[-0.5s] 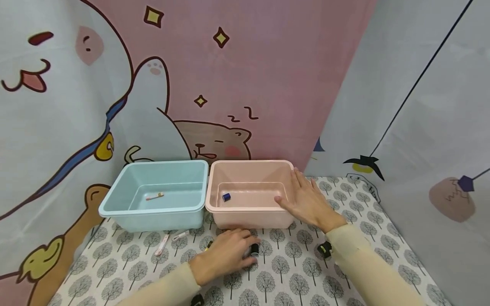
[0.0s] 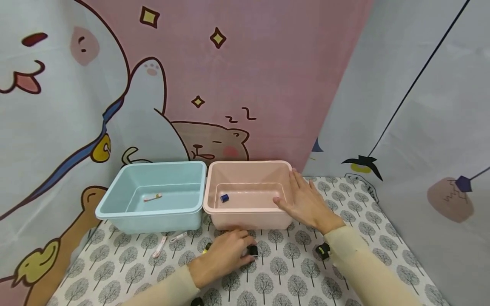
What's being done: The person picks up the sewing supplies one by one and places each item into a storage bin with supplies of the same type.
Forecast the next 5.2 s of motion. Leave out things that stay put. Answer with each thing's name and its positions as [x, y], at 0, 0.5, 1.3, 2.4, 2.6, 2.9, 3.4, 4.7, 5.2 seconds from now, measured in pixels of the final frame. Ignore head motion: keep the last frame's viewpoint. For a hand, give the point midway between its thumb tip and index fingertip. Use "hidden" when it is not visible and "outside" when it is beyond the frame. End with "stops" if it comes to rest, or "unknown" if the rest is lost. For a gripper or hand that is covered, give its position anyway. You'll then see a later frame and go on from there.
black thread spool: [253, 251] [252, 248] [249, 234] [231, 178] [231, 169] [231, 160] [235, 160] [233, 202] [233, 202]
left hand: [260, 253] [259, 250] [256, 235] [238, 180] [238, 171] [238, 163] [242, 163] [243, 179] [240, 208]

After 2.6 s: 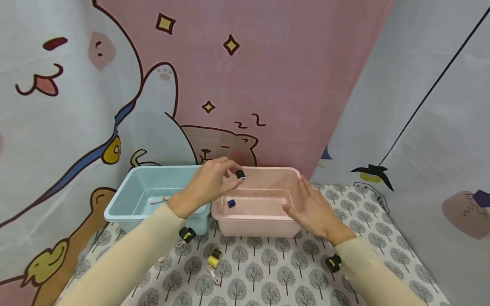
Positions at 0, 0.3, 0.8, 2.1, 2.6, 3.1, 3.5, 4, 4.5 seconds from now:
black thread spool: [240, 174] [241, 166] [244, 165] [242, 207] stops
left hand: [247, 176] [248, 168] [251, 169] [252, 184] [249, 214] [243, 249] [231, 261] [222, 272] [219, 275]

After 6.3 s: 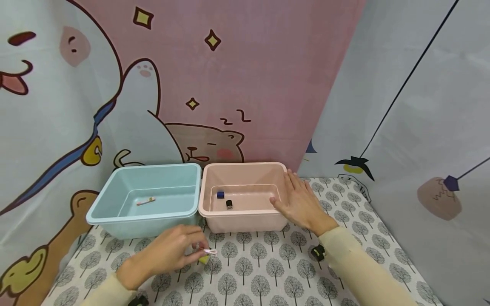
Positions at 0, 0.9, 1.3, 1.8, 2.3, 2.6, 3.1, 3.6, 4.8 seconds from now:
pink and white safety pin: [208, 252] [206, 220] [199, 202] [193, 188] [188, 173] [184, 168] [181, 164] [181, 166] [183, 200]
left hand: [212, 254] [207, 221] [200, 206] [195, 191] [190, 177] [186, 172] [184, 167] [183, 167] [189, 174]

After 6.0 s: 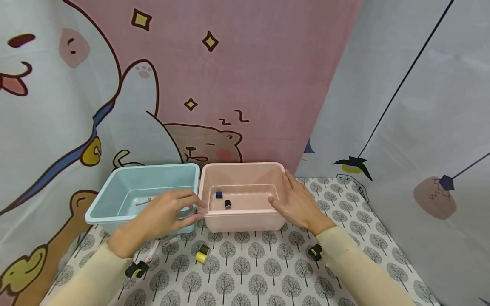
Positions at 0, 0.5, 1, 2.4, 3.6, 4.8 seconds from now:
yellow thread spool: [201, 257] [201, 257] [201, 257] [201, 255] [202, 252] [220, 234]
left hand: [208, 214] [211, 231] [211, 245] [207, 261] [208, 258] [223, 238]

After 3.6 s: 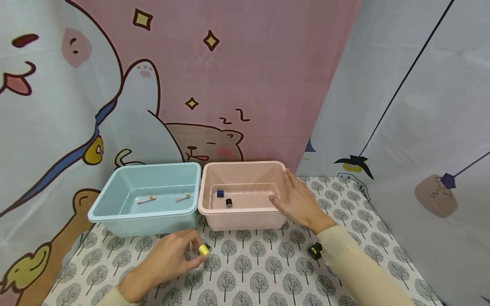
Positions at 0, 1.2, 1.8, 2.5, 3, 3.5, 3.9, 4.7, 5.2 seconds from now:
yellow thread spool: [204, 250] [221, 232] [225, 212] [222, 193] [224, 178] [229, 167] [230, 163] [234, 163] [230, 195]
left hand: [209, 256] [225, 237] [227, 217] [226, 197] [228, 182] [232, 171] [234, 166] [239, 163] [239, 163]

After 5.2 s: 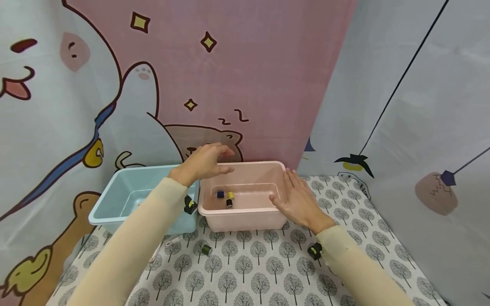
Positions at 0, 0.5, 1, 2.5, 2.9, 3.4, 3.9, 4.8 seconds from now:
left hand: [238, 163] [238, 171] [238, 185] [228, 213] [222, 220] [206, 227] [185, 238] [164, 251]

